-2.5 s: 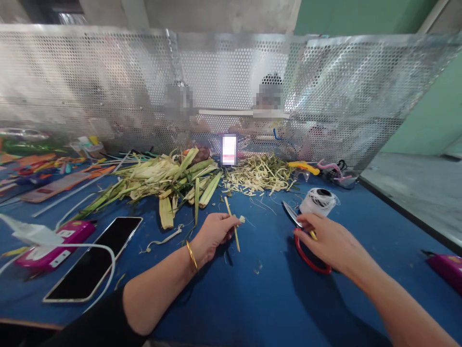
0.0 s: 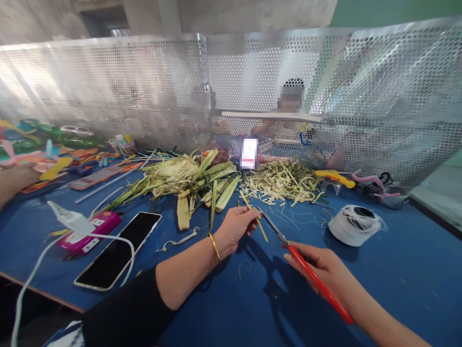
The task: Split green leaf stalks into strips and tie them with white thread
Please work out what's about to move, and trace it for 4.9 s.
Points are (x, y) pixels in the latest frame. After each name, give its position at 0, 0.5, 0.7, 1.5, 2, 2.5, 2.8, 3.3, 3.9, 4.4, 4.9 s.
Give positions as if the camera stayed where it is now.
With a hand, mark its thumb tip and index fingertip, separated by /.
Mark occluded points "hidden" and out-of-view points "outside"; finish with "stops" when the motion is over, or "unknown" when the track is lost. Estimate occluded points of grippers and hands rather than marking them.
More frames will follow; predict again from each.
red and yellow scissors: (300, 258) (300, 247) (299, 249) (303, 239) (318, 236) (309, 251) (308, 253) (308, 254) (316, 244) (312, 251) (310, 260)
small tied leaf-strip figure: (256, 215) (257, 217) (255, 213) (263, 214) (274, 230) (263, 223) (263, 225) (262, 226) (264, 216) (258, 209) (251, 207)
left hand: (261, 213)/(260, 220) (265, 217)/(262, 225) (259, 216)/(254, 224) (264, 217)/(261, 216) (275, 227)/(274, 230) (265, 217)/(263, 225) (264, 220)/(264, 227) (264, 222)/(263, 228) (265, 213)/(263, 213) (258, 204)/(255, 208) (247, 199)/(247, 201)
right hand: (279, 261)/(277, 258) (295, 247)/(299, 234) (294, 252)/(297, 239) (301, 238)/(299, 226) (298, 234)/(295, 223) (293, 257)/(284, 241) (291, 259)/(285, 253) (290, 262)/(284, 255) (299, 246)/(293, 235) (294, 254)/(292, 233) (293, 267)/(287, 240)

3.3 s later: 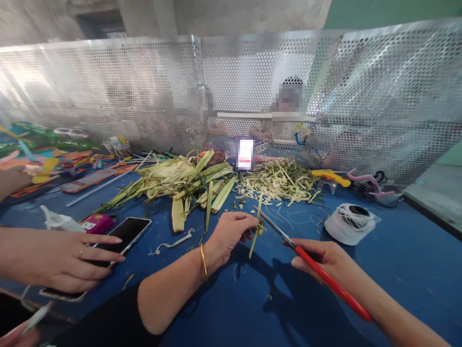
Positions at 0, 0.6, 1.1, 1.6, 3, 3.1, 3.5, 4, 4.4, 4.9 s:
red and yellow scissors: (303, 254) (311, 244) (307, 251) (305, 261) (301, 257) (301, 258) (304, 249) (300, 246) (299, 250) (298, 263)
small tied leaf-strip figure: (258, 227) (259, 216) (254, 209) (246, 207) (252, 210) (252, 210) (249, 211) (257, 212) (265, 216) (272, 223)
left hand: (259, 222)/(259, 229) (260, 213)/(259, 214) (253, 204)/(250, 208) (242, 199)/(242, 201) (247, 205)/(248, 206) (248, 205)/(248, 206) (247, 205)/(248, 208) (259, 217)/(256, 213) (265, 222)/(260, 217) (273, 229)/(268, 223)
right hand: (285, 262)/(280, 255) (294, 246)/(289, 235) (289, 254)/(288, 233) (288, 267)/(283, 240) (287, 259)/(283, 241) (287, 259)/(284, 243) (290, 249)/(291, 239) (299, 246)/(297, 230) (299, 250)/(293, 238) (290, 235)/(286, 228)

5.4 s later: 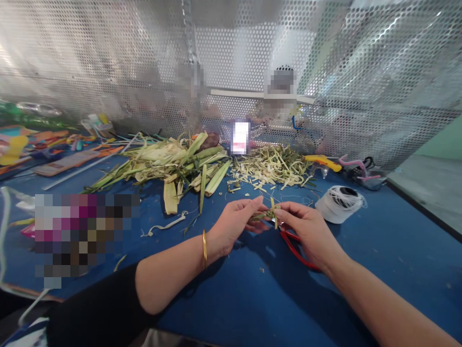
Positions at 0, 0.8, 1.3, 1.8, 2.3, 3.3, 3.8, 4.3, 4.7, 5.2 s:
red and yellow scissors: (290, 235) (290, 235) (290, 231) (276, 288) (279, 235) (307, 203) (298, 201) (310, 225) (281, 210) (287, 212)
small tied leaf-strip figure: (269, 213) (269, 240) hidden hidden hidden hidden hidden hidden hidden hidden
long tapered green leaf: (203, 187) (203, 187) (203, 187) (203, 187) (203, 187) (203, 187) (203, 187) (203, 187) (199, 178) (250, 185)
curled pale husk scrap: (167, 226) (167, 226) (167, 226) (167, 226) (177, 222) hidden hidden hidden hidden hidden
left hand: (269, 202)/(269, 212) (240, 183)/(242, 193) (214, 164)/(215, 168) (149, 217)/(149, 211) (162, 233)/(168, 222) (250, 172)/(251, 171) (222, 192)/(220, 192) (172, 168)/(179, 169) (206, 195)/(195, 200) (237, 183)/(236, 193)
right hand: (271, 210)/(271, 214) (266, 225)/(273, 229) (313, 244)/(293, 220) (303, 291)/(271, 273) (292, 251)/(276, 231) (309, 217)/(295, 206) (293, 208)/(289, 207) (319, 234)/(303, 226) (289, 214)/(284, 203) (277, 199)/(267, 191)

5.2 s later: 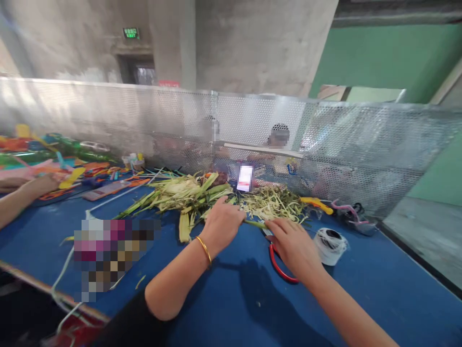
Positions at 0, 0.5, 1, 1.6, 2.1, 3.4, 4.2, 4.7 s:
red and yellow scissors: (275, 247) (275, 247) (275, 247) (275, 247) (275, 247) (277, 245) (273, 255) (275, 265)
long tapered green leaf: (251, 223) (256, 255) (260, 249) (272, 244) (270, 239) (249, 222) (243, 230) (266, 235)
left hand: (242, 220)/(241, 228) (239, 220)/(246, 228) (263, 231)/(259, 237) (264, 249)/(268, 258) (260, 246)/(264, 254) (244, 226)/(244, 233) (243, 214)/(246, 216) (250, 224)/(252, 231)
right hand: (272, 236)/(265, 228) (249, 257)/(252, 265) (255, 248)/(261, 263) (280, 231)/(280, 237) (283, 234)/(284, 236) (272, 249)/(268, 243) (276, 259)/(274, 251) (267, 249)/(267, 239)

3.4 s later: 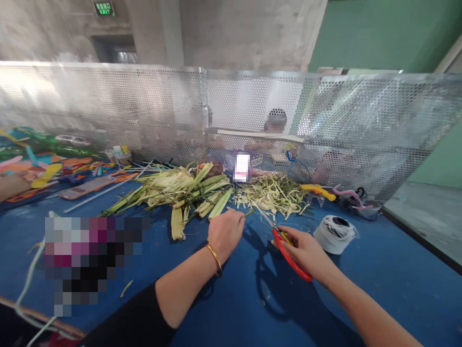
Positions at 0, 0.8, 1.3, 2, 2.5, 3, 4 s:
red and yellow scissors: (281, 238) (276, 248) (281, 262) (281, 262) (281, 262) (281, 262) (285, 242)
long tapered green leaf: (248, 214) (242, 223) (267, 227) (276, 250) (278, 264) (277, 270) (243, 208)
left hand: (242, 218)/(243, 226) (241, 205)/(244, 207) (249, 215)/(251, 223) (281, 249)/(276, 249) (276, 233)/(270, 233) (279, 236)/(271, 238) (247, 205)/(247, 210)
right hand: (274, 242)/(270, 235) (279, 251)/(275, 243) (269, 243)/(269, 232) (276, 232)/(279, 236) (270, 242)/(278, 246) (269, 241)/(280, 252) (276, 253)/(274, 227)

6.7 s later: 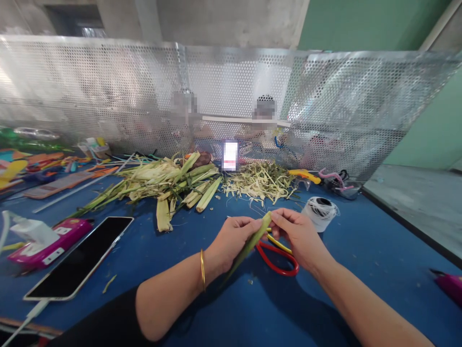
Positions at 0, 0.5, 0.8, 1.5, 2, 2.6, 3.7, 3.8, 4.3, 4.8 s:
long tapered green leaf: (251, 244) (255, 245) (260, 244) (264, 238) (268, 258) (267, 255) (267, 252) (266, 251) (276, 244) (272, 245)
left hand: (266, 221)/(264, 236) (264, 222)/(258, 232) (267, 222)/(258, 231) (248, 218)/(248, 209) (257, 223)/(255, 227) (255, 217)/(252, 221) (252, 217)/(250, 221) (252, 217)/(250, 221) (164, 234)/(166, 236) (166, 253)/(161, 263)
right hand: (268, 214)/(271, 224) (263, 219)/(268, 223) (251, 234)/(258, 231) (260, 226)/(257, 227) (253, 232)/(265, 234) (266, 228)/(257, 224) (263, 218)/(269, 209) (262, 219)/(264, 214) (270, 222)/(269, 219) (269, 222)/(269, 223)

